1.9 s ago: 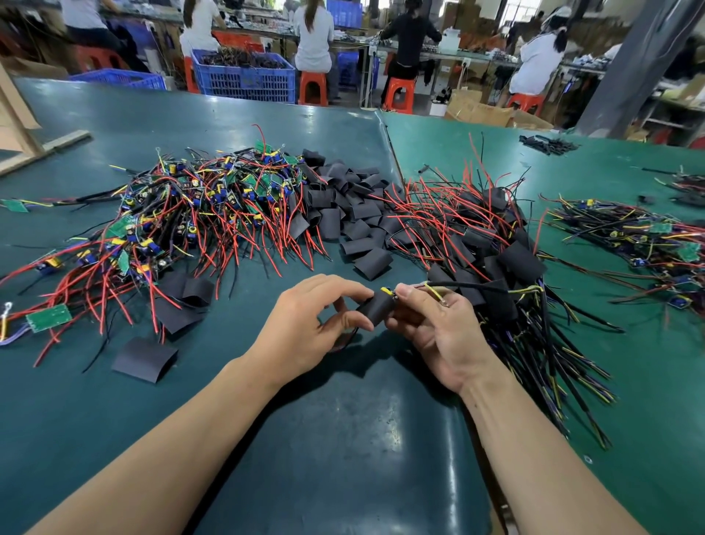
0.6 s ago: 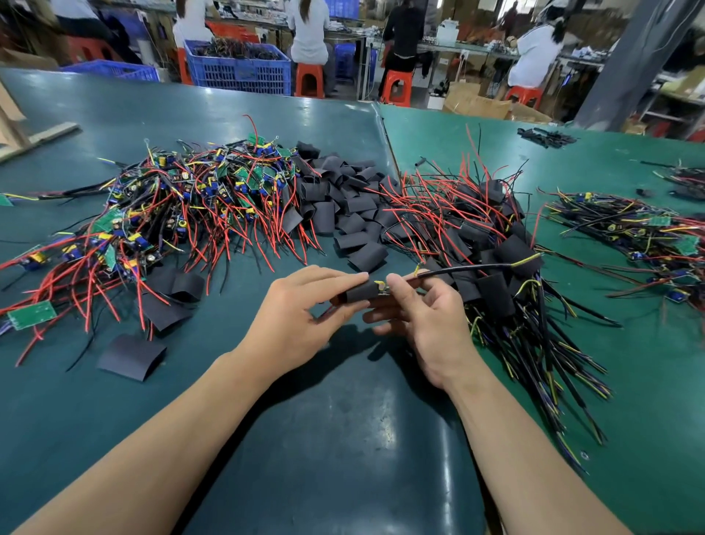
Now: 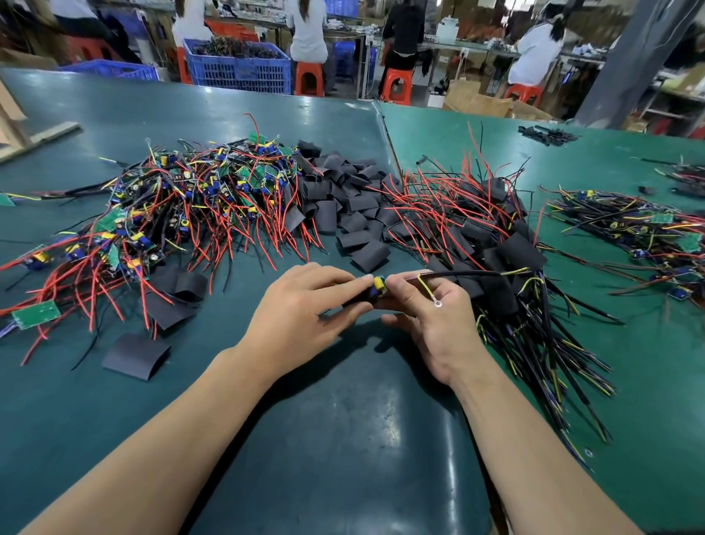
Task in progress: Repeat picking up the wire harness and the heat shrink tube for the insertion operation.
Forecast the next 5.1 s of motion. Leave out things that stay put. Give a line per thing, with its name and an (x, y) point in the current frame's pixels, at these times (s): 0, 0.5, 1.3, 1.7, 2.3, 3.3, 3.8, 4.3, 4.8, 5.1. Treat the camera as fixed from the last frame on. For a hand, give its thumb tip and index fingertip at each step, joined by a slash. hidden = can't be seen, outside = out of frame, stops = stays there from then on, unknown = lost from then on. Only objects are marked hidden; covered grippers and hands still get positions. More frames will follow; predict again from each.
black heat shrink tube: (362, 295) (355, 295) (363, 287) (366, 293) (365, 296) (345, 297) (350, 291) (350, 285) (342, 285) (340, 292)
left hand: (364, 302)/(368, 275) (356, 307)/(363, 276) (352, 301)/(349, 272) (358, 310)/(351, 283) (353, 307)/(362, 275) (348, 308)/(351, 278) (365, 309)/(358, 272) (361, 298)/(354, 268) (361, 297)/(353, 266) (365, 305)/(360, 265)
right hand: (387, 281)/(388, 282) (384, 279)/(386, 285) (389, 275)/(397, 283) (389, 275)/(393, 282) (388, 281)/(389, 281) (383, 282)/(387, 287) (388, 277)/(395, 284) (384, 275)/(398, 286) (381, 280)/(389, 288) (369, 294)/(381, 300)

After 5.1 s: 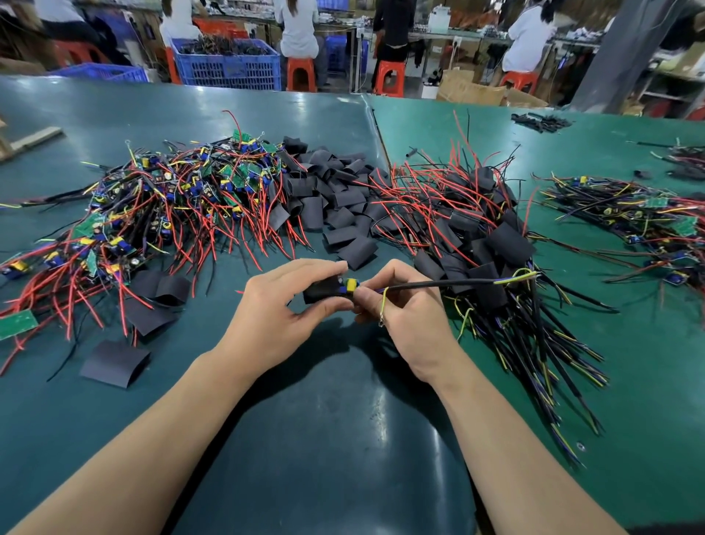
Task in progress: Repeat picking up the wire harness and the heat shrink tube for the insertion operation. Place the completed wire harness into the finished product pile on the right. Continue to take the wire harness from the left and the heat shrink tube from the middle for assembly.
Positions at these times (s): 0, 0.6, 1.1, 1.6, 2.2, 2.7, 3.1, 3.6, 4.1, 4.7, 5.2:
wire harness with circuit board: (363, 287) (357, 289) (348, 294) (348, 290) (368, 284) (496, 269) stops
black heat shrink tube: (323, 290) (322, 295) (318, 301) (323, 292) (341, 284) (485, 245) stops
left hand: (348, 302)/(342, 262) (336, 308)/(340, 271) (345, 319)/(356, 255) (337, 307)/(350, 244) (338, 301)/(340, 259) (309, 256)/(310, 244) (297, 266)/(297, 259) (225, 260)/(226, 252) (229, 244)/(228, 242) (260, 208)/(252, 211) (277, 245)/(273, 228)
right hand: (352, 291)/(365, 296) (349, 292)/(356, 292) (337, 300)/(344, 293) (344, 291)/(343, 288) (350, 288)/(353, 281) (461, 242)/(436, 247) (354, 290)/(352, 303) (353, 288)/(352, 304) (361, 284)/(358, 303) (363, 280)/(361, 301) (356, 283)/(357, 296)

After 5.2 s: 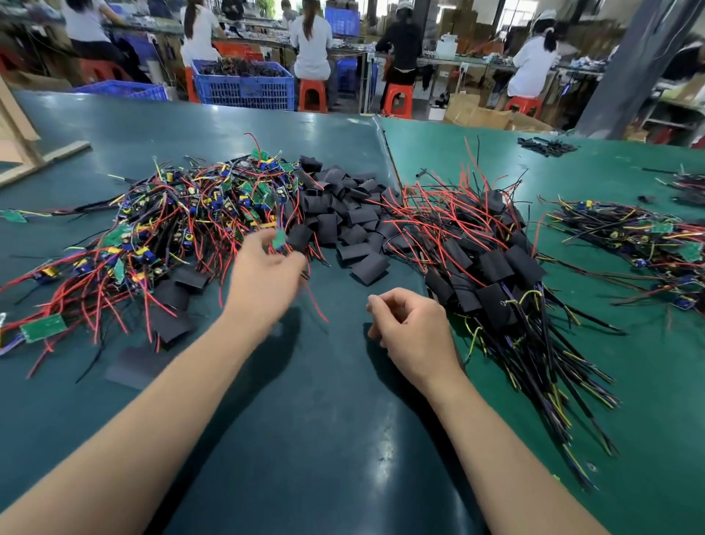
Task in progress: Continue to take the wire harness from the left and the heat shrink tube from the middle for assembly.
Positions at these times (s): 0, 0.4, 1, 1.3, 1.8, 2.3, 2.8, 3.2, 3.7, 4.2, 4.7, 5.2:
wire harness with circuit board: (280, 239) (364, 330) (433, 278) (422, 278) (434, 277) (421, 270) (351, 311) (383, 201) (459, 241) (475, 256) (468, 261) (456, 265)
black heat shrink tube: (369, 268) (369, 268) (369, 268) (369, 268) (356, 290) (327, 279) (322, 275) (320, 273) (329, 274) (330, 275) (332, 275) (327, 271)
left hand: (294, 260)/(291, 243) (359, 347)/(391, 340) (334, 298)/(333, 296) (364, 310)/(352, 251) (363, 297)/(352, 290) (335, 287)/(328, 270) (330, 286)/(321, 264) (330, 279)/(321, 264) stops
right hand: (370, 299)/(370, 311) (358, 331)/(346, 312) (431, 275)/(423, 284) (423, 274)/(411, 291) (431, 272)/(422, 290) (416, 275)/(418, 244) (389, 337)/(327, 312) (375, 219)/(397, 144) (439, 216)/(431, 242) (447, 235)/(444, 232) (444, 234)/(439, 254) (411, 264)/(413, 260)

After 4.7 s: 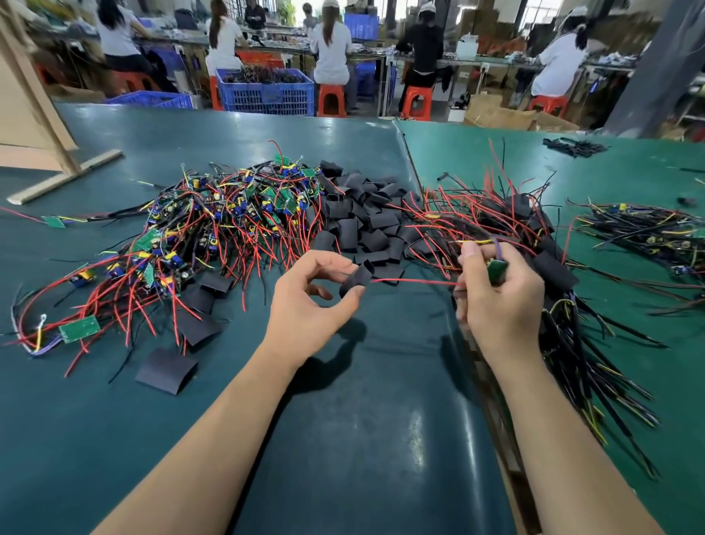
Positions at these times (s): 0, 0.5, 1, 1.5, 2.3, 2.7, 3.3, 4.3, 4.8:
wire harness with circuit board: (496, 269) (482, 272) (472, 282) (449, 284) (430, 268) (413, 277) (408, 284) (412, 293) (413, 288)
black heat shrink tube: (355, 281) (350, 277) (349, 275) (383, 298) (375, 289) (380, 289) (375, 290) (380, 296) (383, 295)
left hand: (359, 290)/(350, 270) (355, 286)/(347, 266) (354, 285)/(345, 260) (383, 312)/(384, 287) (373, 302)/(372, 278) (382, 304)/(378, 285) (376, 309)/(378, 286) (378, 310)/(387, 281) (384, 307)/(389, 275)
right hand: (470, 242)/(465, 262) (435, 272)/(438, 267) (425, 287)/(429, 285) (440, 258)/(433, 293) (420, 262)/(420, 255) (409, 272)/(413, 265) (402, 279)/(409, 277) (402, 297)/(400, 286) (404, 293)/(409, 290)

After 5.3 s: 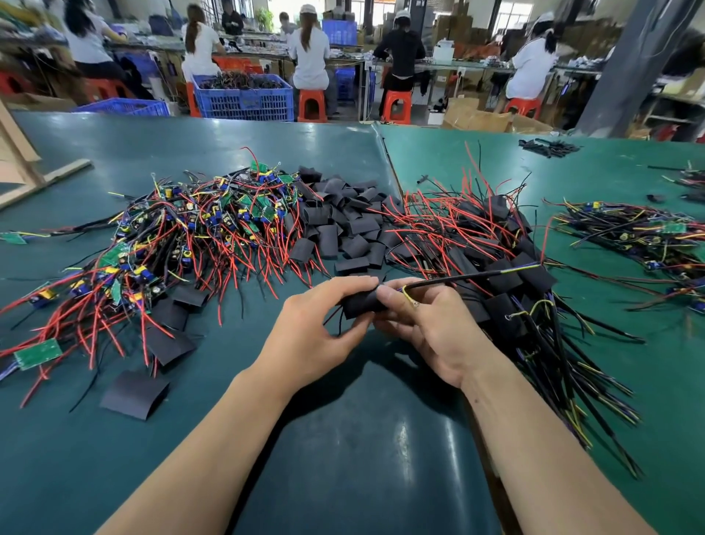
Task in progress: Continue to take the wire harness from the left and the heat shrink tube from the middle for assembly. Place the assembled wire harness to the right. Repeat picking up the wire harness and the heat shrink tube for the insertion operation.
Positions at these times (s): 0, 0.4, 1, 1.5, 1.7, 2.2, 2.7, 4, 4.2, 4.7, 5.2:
wire harness with circuit board: (390, 292) (409, 275) (403, 274) (401, 280) (405, 285) (402, 283) (515, 265) stops
black heat shrink tube: (365, 301) (383, 277) (374, 275) (371, 279) (375, 286) (372, 285) (512, 241) stops
wire harness with circuit board: hidden hidden hidden hidden hidden hidden hidden (235, 252) (248, 253) (331, 287) (382, 270)
left hand: (368, 315)/(373, 278) (353, 288)/(349, 267) (351, 286)/(350, 262) (348, 285)/(346, 255) (350, 294)/(352, 264) (360, 301)/(351, 262) (332, 276)/(328, 249) (253, 286)/(248, 279) (257, 280)/(259, 263) (361, 330)/(389, 322) (331, 291)/(345, 289)
right hand: (377, 291)/(379, 291) (395, 277)/(407, 270) (397, 271)/(402, 273) (392, 285)/(399, 288) (395, 287)/(403, 290) (381, 282)/(386, 284) (474, 259)/(467, 257) (371, 309)/(366, 320) (371, 308)/(366, 319) (361, 336)/(342, 288) (387, 268)/(379, 269)

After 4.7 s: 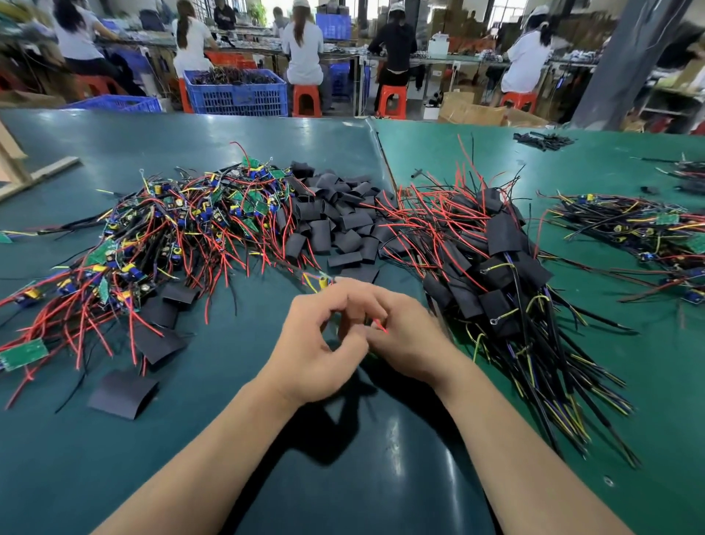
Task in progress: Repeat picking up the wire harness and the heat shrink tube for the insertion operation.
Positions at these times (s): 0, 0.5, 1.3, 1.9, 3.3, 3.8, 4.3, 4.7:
wire harness with circuit board: (323, 282) (374, 265) (435, 249) (404, 250) (469, 259) (473, 268) stops
black heat shrink tube: (361, 272) (361, 272) (366, 275) (345, 306) (326, 279) (333, 284) (342, 292) (333, 293)
left hand: (353, 325)/(380, 317) (322, 286)/(336, 283) (380, 313)/(366, 273) (355, 311)/(347, 285) (338, 285)/(337, 261) (339, 285)/(337, 249) (351, 300)/(351, 263) (340, 297)/(345, 262)
right hand: (354, 331)/(334, 283) (379, 262)/(370, 264) (448, 248)/(447, 241) (410, 247)/(429, 219) (463, 253)/(453, 258) (468, 256)/(455, 266) (466, 257)/(453, 272) (465, 257)/(451, 272)

